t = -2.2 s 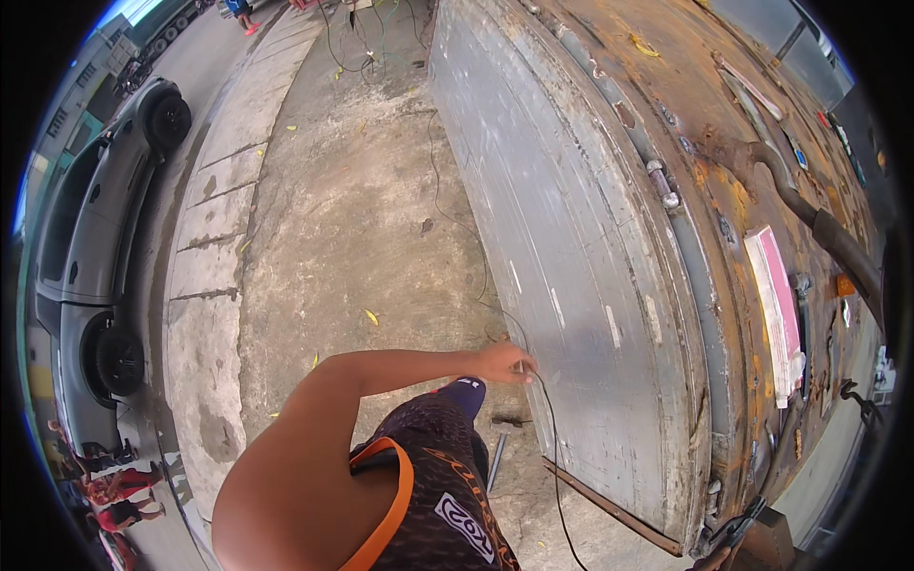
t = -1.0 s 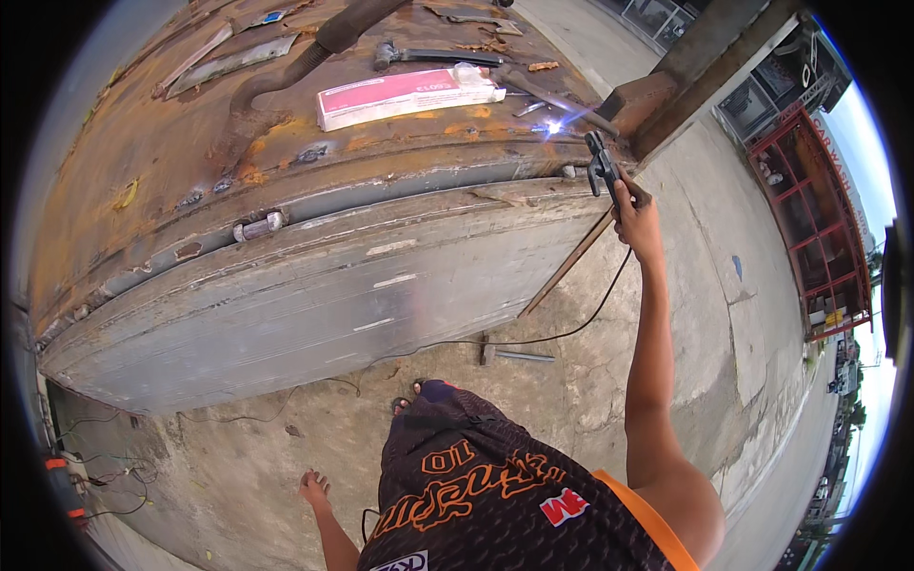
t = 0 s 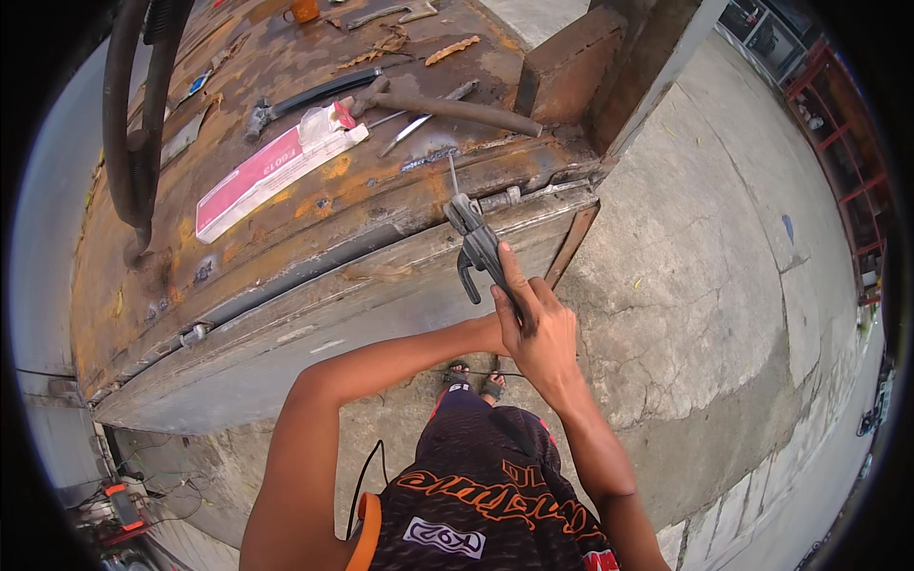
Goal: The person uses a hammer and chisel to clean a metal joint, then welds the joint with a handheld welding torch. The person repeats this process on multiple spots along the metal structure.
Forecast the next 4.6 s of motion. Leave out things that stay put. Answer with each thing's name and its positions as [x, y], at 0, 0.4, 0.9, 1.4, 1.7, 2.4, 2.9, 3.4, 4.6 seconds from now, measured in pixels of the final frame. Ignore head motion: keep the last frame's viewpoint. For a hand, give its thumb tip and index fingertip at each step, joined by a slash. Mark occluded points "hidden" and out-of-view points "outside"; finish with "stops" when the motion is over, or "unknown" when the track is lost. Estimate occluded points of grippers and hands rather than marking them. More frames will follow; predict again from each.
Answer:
black welding electrode holder with cable: [484, 251] [485, 240] [458, 240] [585, 281] [598, 241] [593, 213] stops
left hand: [541, 349]/[541, 333] [459, 248]/[501, 259] [420, 265]/[454, 265] [561, 331]/[580, 300] [589, 268]/[602, 292] [589, 242]/[603, 270] [593, 242]/[606, 272] stops
right hand: [502, 296]/[508, 246] [495, 296]/[508, 240] [460, 296]/[479, 233] [570, 318]/[601, 279] [596, 288]/[618, 241] [601, 269]/[610, 216] [603, 269]/[614, 215] [598, 266]/[613, 213] [605, 268]/[615, 216]

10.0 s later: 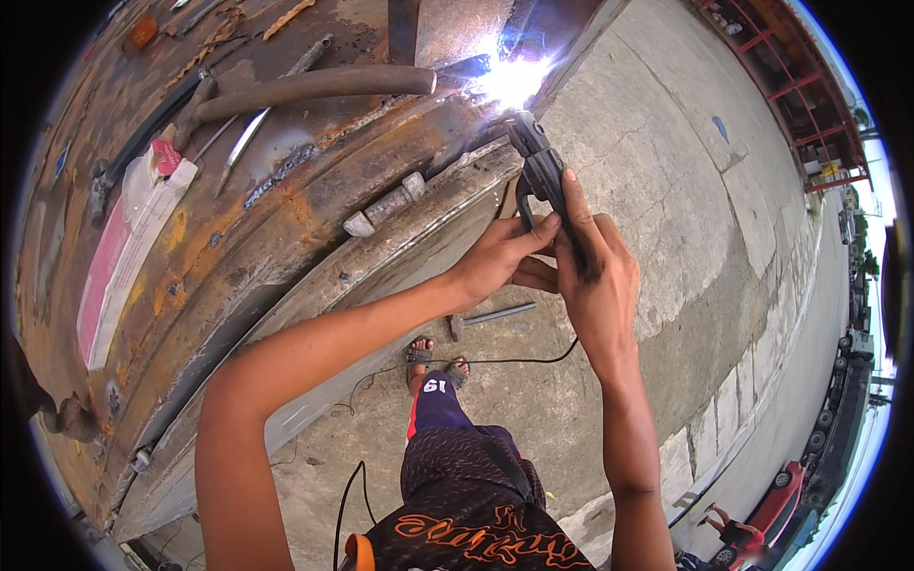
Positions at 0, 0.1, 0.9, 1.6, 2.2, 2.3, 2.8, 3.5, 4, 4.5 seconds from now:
left hand: [551, 211]/[569, 242] [551, 210]/[569, 242] [552, 212]/[569, 241] [553, 213]/[568, 235] [552, 211]/[570, 238] [551, 211]/[569, 238] [552, 211]/[571, 235] [555, 213]/[572, 229] [554, 213]/[572, 225] [554, 213]/[571, 222]

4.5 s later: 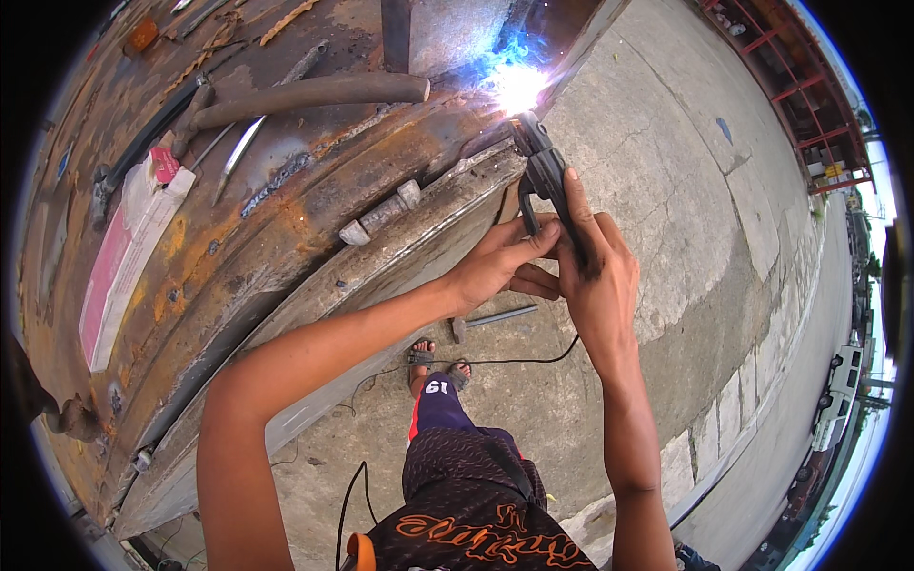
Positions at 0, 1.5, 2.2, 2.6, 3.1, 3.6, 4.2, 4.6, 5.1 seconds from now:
black welding electrode holder with cable: [547, 174] [550, 173] [551, 173] [593, 219] [580, 439] [541, 411] [529, 339] [539, 328] [532, 345]
left hand: [551, 220]/[570, 228] [557, 222]/[566, 223] [556, 224]/[562, 221] [565, 322]/[561, 293] [489, 382]/[505, 342] outside unknown
right hand: [562, 241]/[571, 171] [563, 234]/[572, 168] [563, 233]/[570, 166] [584, 265]/[612, 226] [564, 441]/[573, 439] [522, 431]/[542, 418] [522, 368]/[533, 343] [538, 357]/[544, 331] [528, 374]/[538, 347]

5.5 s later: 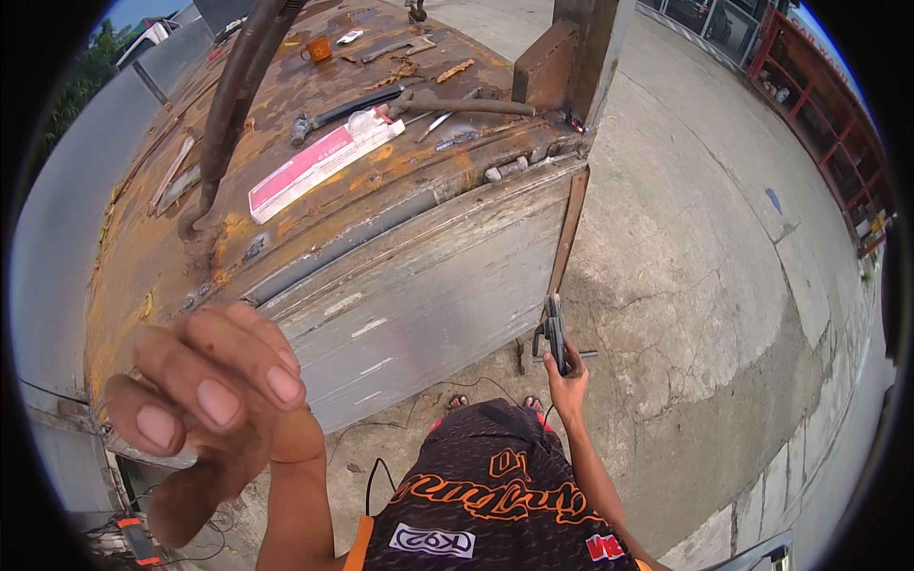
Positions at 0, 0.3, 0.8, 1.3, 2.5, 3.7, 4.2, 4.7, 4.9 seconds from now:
black welding electrode holder with cable: [554, 334] [549, 361] [471, 338] [428, 317] [425, 373] [444, 360] [422, 311] [410, 319] [401, 317]
steel chisel: [447, 114] [447, 114] [447, 114] [447, 114] [447, 114] [451, 94] [599, 72] [589, 80] [593, 82]
hammer with brown handle: [461, 104] [461, 104] [461, 104] [461, 104] [430, 105] [457, 123] stops
left hand: [199, 550]/[207, 434] [440, 352]/[452, 354] [473, 369]/[486, 366] [442, 335]/[450, 331] [437, 374]/[436, 370] [463, 365]/[463, 361] [433, 329]/[440, 326] [406, 338]/[417, 338] [396, 336]/[407, 336]
right hand: [548, 355]/[562, 340] [536, 385]/[557, 369] [468, 378]/[497, 348] [498, 258]/[498, 246] [450, 125]/[437, 126] [425, 67]/[434, 56] [600, 57]/[609, 57] [574, 77]/[597, 69] [576, 81]/[598, 74]

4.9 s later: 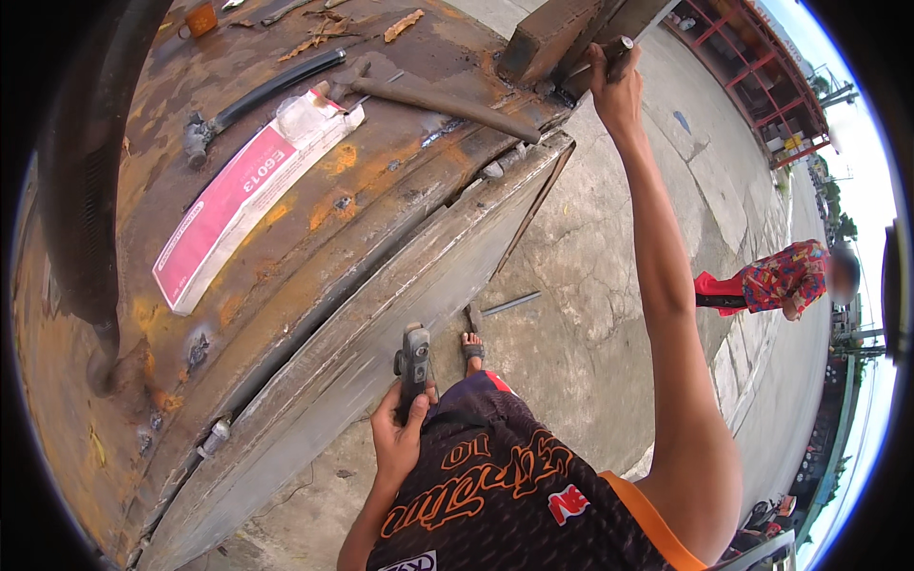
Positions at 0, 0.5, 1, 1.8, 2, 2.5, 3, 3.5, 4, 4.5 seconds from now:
black welding electrode holder with cable: [414, 365] [411, 372] [393, 370] [396, 367] [400, 366] [399, 363] [399, 361] [406, 359] [431, 369] [469, 385]
steel chisel: [601, 59] [601, 67] [609, 61] [609, 59] [606, 57] [603, 68] [614, 75] [600, 70] [607, 75] [619, 159]
left hand: [424, 393]/[428, 383] [420, 401]/[421, 387] [405, 400]/[408, 386] [408, 399]/[410, 384] [410, 398]/[412, 384] [409, 395]/[411, 382] [410, 390]/[413, 378] [419, 390]/[421, 379] [449, 385]/[446, 377] [487, 389]/[480, 383]
right hand: [579, 53]/[603, 48] [597, 48]/[620, 52] [588, 52]/[612, 52] [585, 53]/[609, 49] [583, 53]/[607, 51] [591, 56]/[612, 58] [592, 71]/[613, 71] [593, 62]/[602, 62] [583, 70]/[593, 72] [595, 159]/[606, 144]

